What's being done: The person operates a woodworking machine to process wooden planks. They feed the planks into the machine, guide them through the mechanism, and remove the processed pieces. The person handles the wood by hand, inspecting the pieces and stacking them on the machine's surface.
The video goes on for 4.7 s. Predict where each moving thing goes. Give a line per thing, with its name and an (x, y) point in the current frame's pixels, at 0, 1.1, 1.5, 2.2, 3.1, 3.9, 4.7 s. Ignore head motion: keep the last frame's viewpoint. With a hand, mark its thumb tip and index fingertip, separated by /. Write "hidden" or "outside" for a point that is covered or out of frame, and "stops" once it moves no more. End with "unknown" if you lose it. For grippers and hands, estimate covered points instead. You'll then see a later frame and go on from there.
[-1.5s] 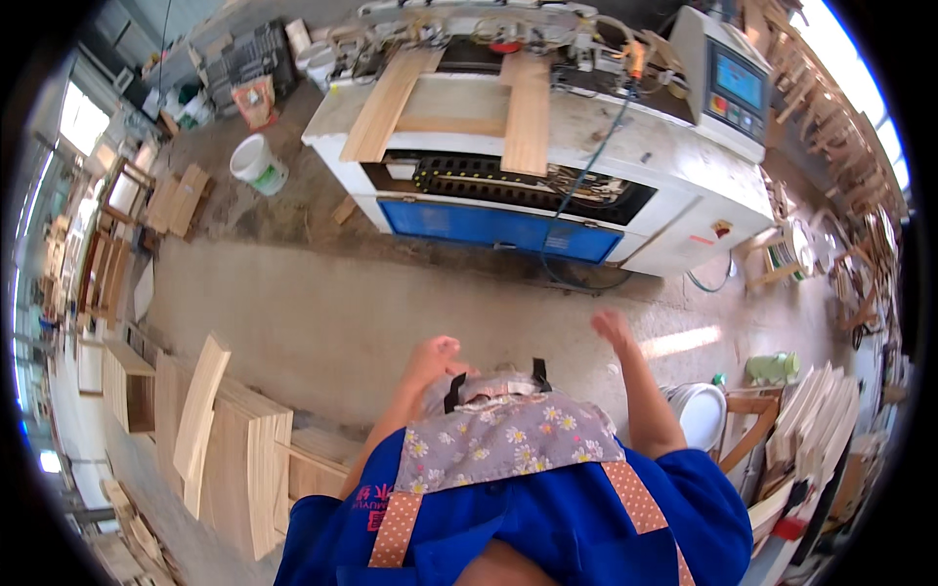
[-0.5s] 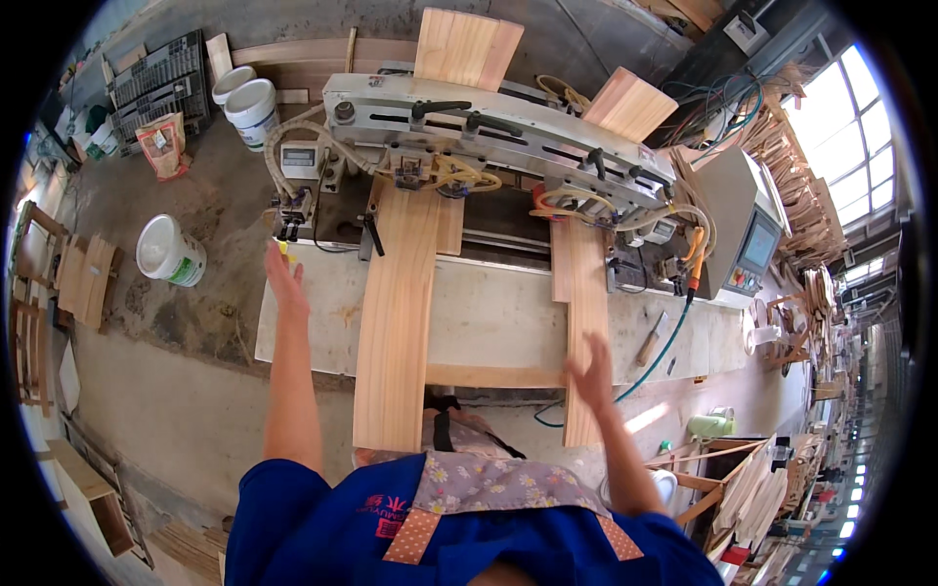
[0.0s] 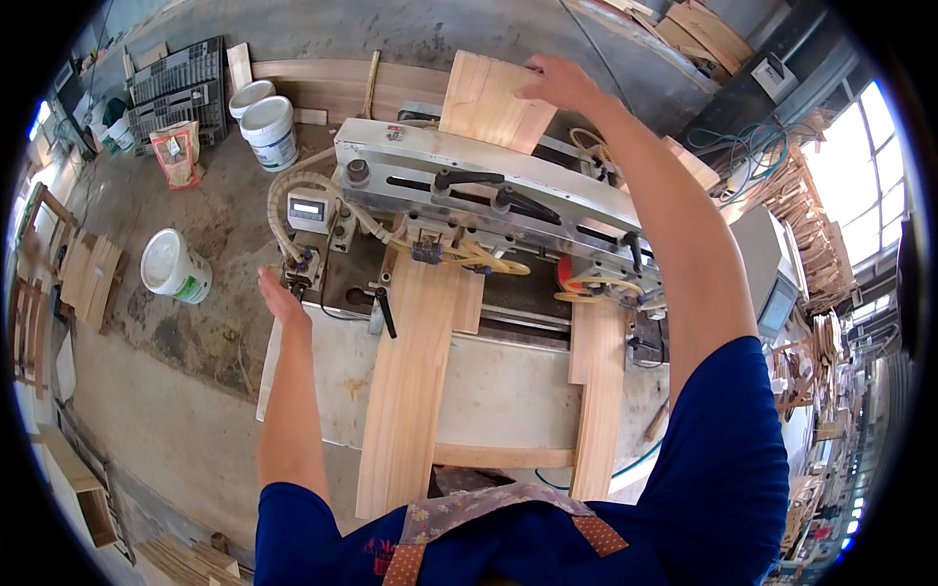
short wide pale board with notched end: (485, 100) (522, 98) (515, 229) (224, 344) (584, 390) (633, 440) (636, 455)
long wooden plank: (407, 381) (407, 381) (407, 381) (407, 381) (407, 381) (409, 397) (594, 410)
narrow pinkish wooden strip: (535, 120) (635, 161) (586, 295) (479, 139) (480, 146) stops
left hand: (261, 269)/(264, 269) (263, 267)/(267, 276) (447, 317)/(433, 274) (259, 431)/(253, 408) (335, 286)/(332, 284) (385, 366)/(382, 371) (486, 483)/(489, 488)
right hand: (526, 93)/(533, 65) (747, 26)/(727, 18) (640, 151)/(629, 138) (554, 154)/(569, 156) (607, 404)/(602, 383) (659, 447)/(650, 428) (647, 458)/(620, 428)

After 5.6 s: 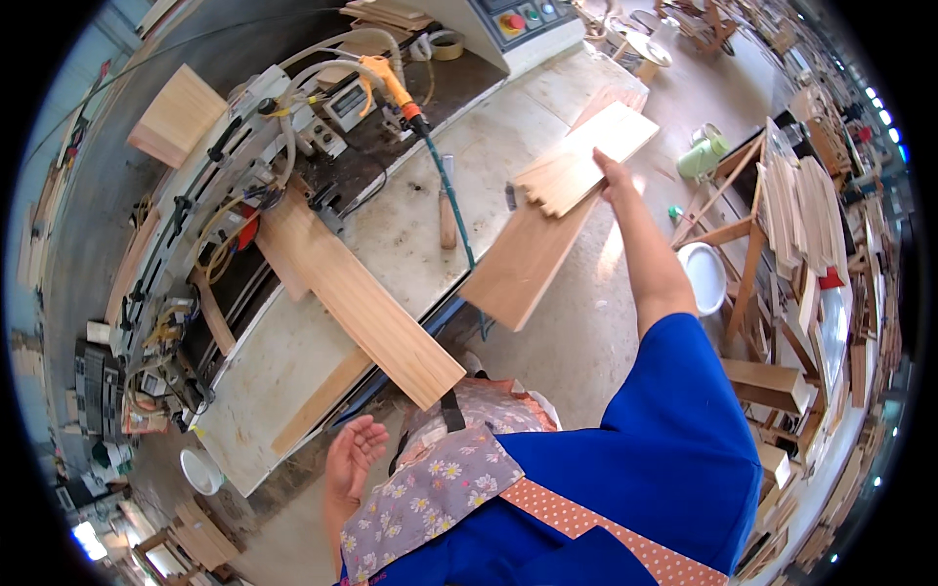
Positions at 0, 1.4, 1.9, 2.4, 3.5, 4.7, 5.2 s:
short wide pale board with notched end: (586, 158) (575, 114) stops
long wooden plank: (545, 231) (563, 187) stops
short wide tan board with notched end: (182, 111) (182, 111) (182, 111) (182, 111) (188, 105) (114, 77) (365, 180)
narrow pinkish wooden strip: (155, 145) (155, 145) (155, 145) (155, 145) (169, 149) hidden (158, 117)
right hand: (591, 147)/(589, 150) (385, 321)/(398, 281) (410, 300)/(418, 268) (403, 314)/(418, 279) (438, 141)/(452, 143) (334, 70)/(289, 101) (385, 174)/(386, 155)

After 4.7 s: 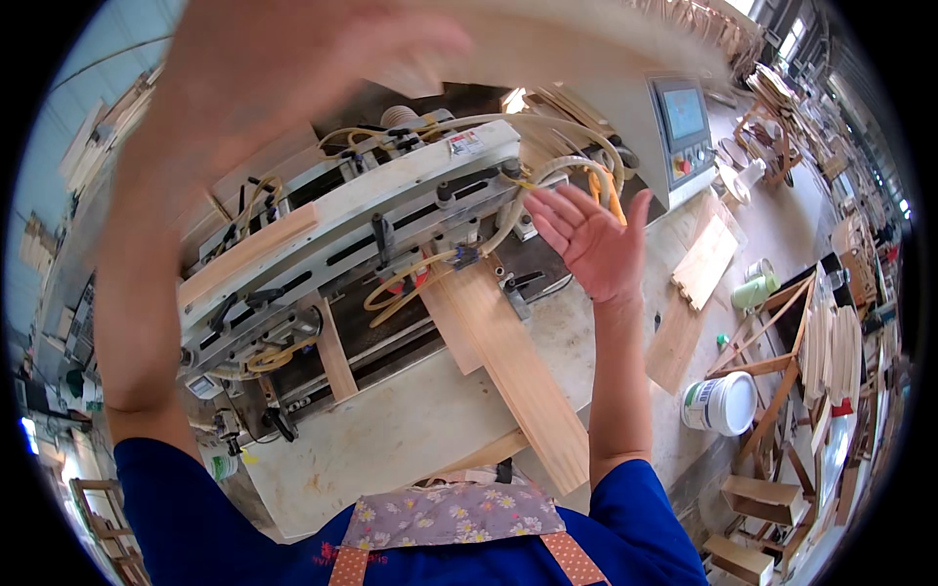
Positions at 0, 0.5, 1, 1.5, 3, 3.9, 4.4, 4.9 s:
short wide tan board with notched end: (564, 41) (623, 297) (602, 376) (489, 356) (241, 532) (320, 495) stops
long wooden plank: (517, 374) (517, 374) (517, 374) (552, 421) (404, 475) (359, 464) stops
narrow pinkish wooden strip: hidden (394, 105) (421, 148) stops
narrow pale wooden strip: (334, 356) (334, 356) (334, 356) (334, 356) (334, 356) (334, 356) (319, 349) (395, 383)
narrow pinkish wooden strip: (448, 325) (448, 325) (448, 325) (448, 325) (448, 325) (436, 308) (461, 354) (461, 354)
orange air blow gun with teal hose: (607, 190) (607, 190) (607, 190) (607, 190) (607, 190) (607, 190) (607, 190) (615, 117)
left hand: (380, 40)/outside (293, 75)/(290, 78) (349, 151)/(341, 158) (459, 354)/(466, 340) (193, 540)/(194, 519) (344, 493)/(362, 497) (355, 381)/(327, 364) (414, 425)/(374, 391)
right hand: (637, 192)/(568, 188) (649, 304)/(629, 278) (619, 390)/(605, 374) (533, 351)/(530, 345) (405, 482)/(410, 474) (464, 344)/(459, 320) (589, 285)/(624, 257) (626, 157)/(625, 164)

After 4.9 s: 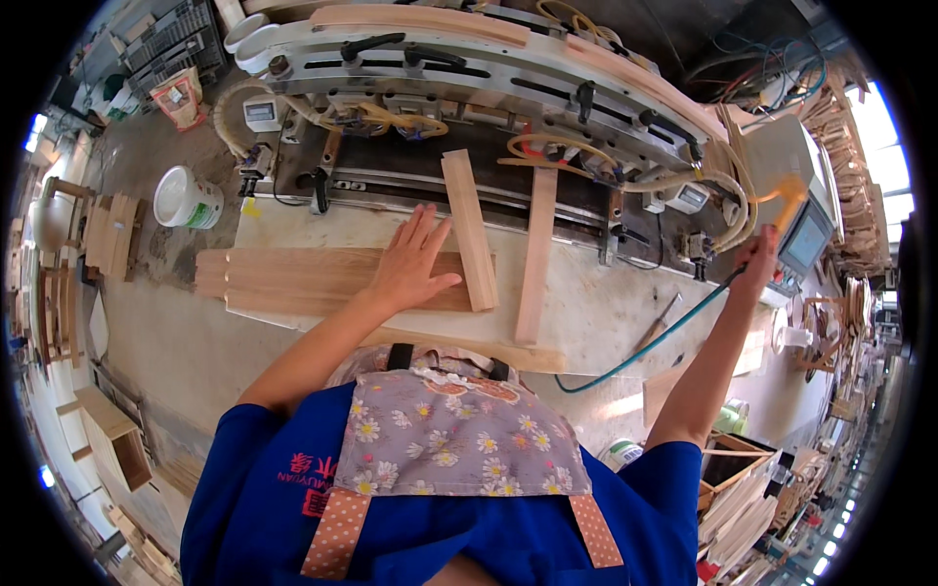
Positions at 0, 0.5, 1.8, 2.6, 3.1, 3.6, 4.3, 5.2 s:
short wide tan board with notched end: (305, 280) (305, 280) (305, 280) (305, 280) (305, 280) (305, 280) (290, 286) outside
orange air blow gun with teal hose: (786, 202) (623, 277) (751, 93) (527, 5) (772, 172) (744, 235) stops
left hand: (455, 277)/(448, 220) (439, 237)/(428, 190) (438, 183)/(426, 163) (437, 187)/(423, 168) (431, 189)/(414, 170) (431, 180)/(418, 157) (265, 315)/(275, 320) unknown
right hand: (770, 233)/(765, 236) (645, 307)/(597, 286) (735, 65)/(759, 118) outside/(553, 25) (766, 153)/(773, 184) (757, 196)/(756, 205) (332, 310)/(303, 253) outside

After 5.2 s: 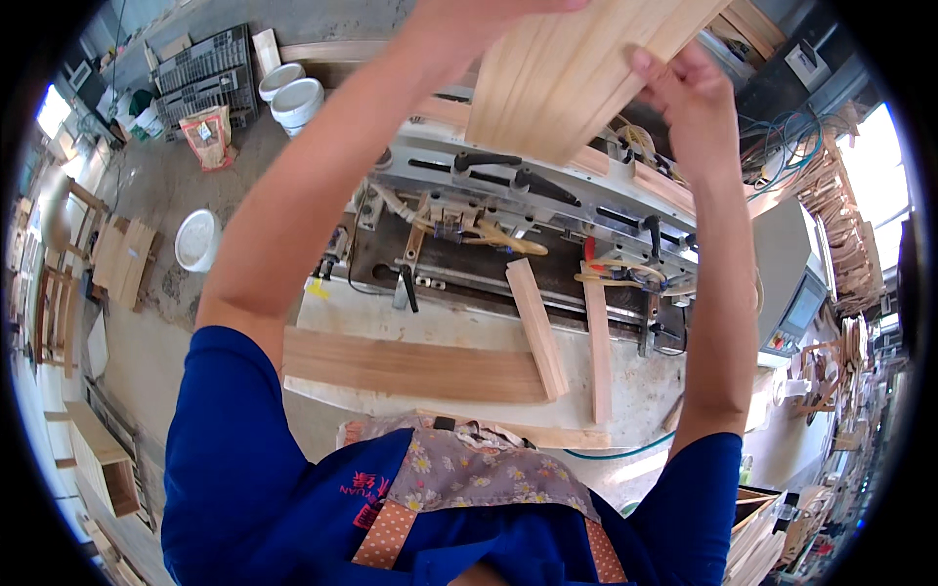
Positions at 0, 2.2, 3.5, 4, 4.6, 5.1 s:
short wide tan board with notched end: (579, 66) (507, 81) (513, 82) (509, 80) (506, 82) (513, 88)
narrow pinkish wooden strip: (454, 114) (454, 114) (570, 71) (562, 89) stops
left hand: outside (511, 79)/(505, 71) (513, 80)/(508, 74) (513, 78)/(508, 71) (499, 78)/(496, 68) (301, 282)/(314, 290)
right hand: (627, 57)/(622, 32) (558, 154)/(564, 137) (572, 103)/(569, 93) (550, 125)/(549, 110) (541, 114)/(545, 97) (554, 118)/(556, 102)

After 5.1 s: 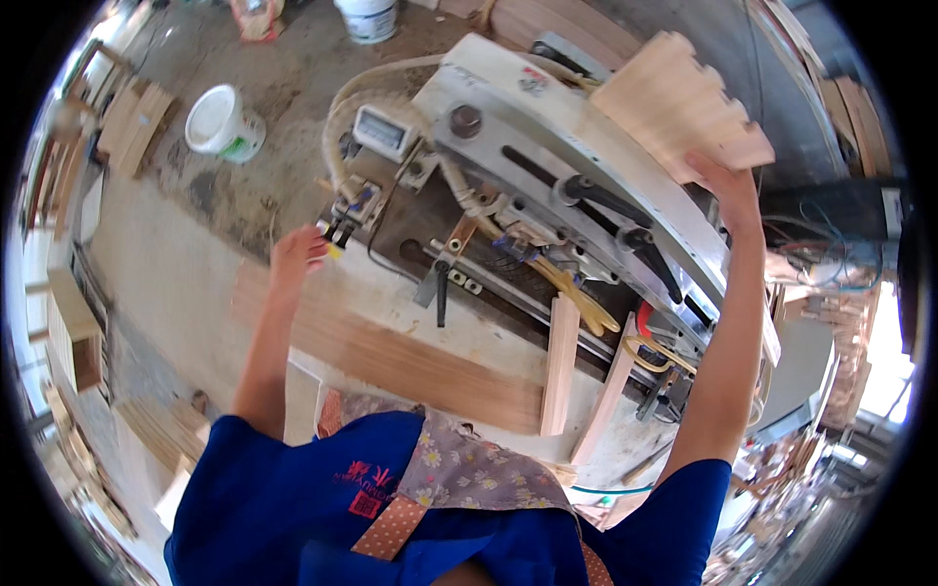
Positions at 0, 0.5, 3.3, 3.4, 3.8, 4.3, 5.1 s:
long wooden plank: (384, 356) (384, 356) (384, 356) (384, 356) (384, 356) (383, 326) (404, 355)
right hand: (687, 157)/(693, 134) (686, 155)/(698, 122) (756, 32)/(770, 28) (727, 41)/(747, 24) (763, 184)/(766, 147) (540, 365)/(550, 340) (477, 341)/(466, 335)

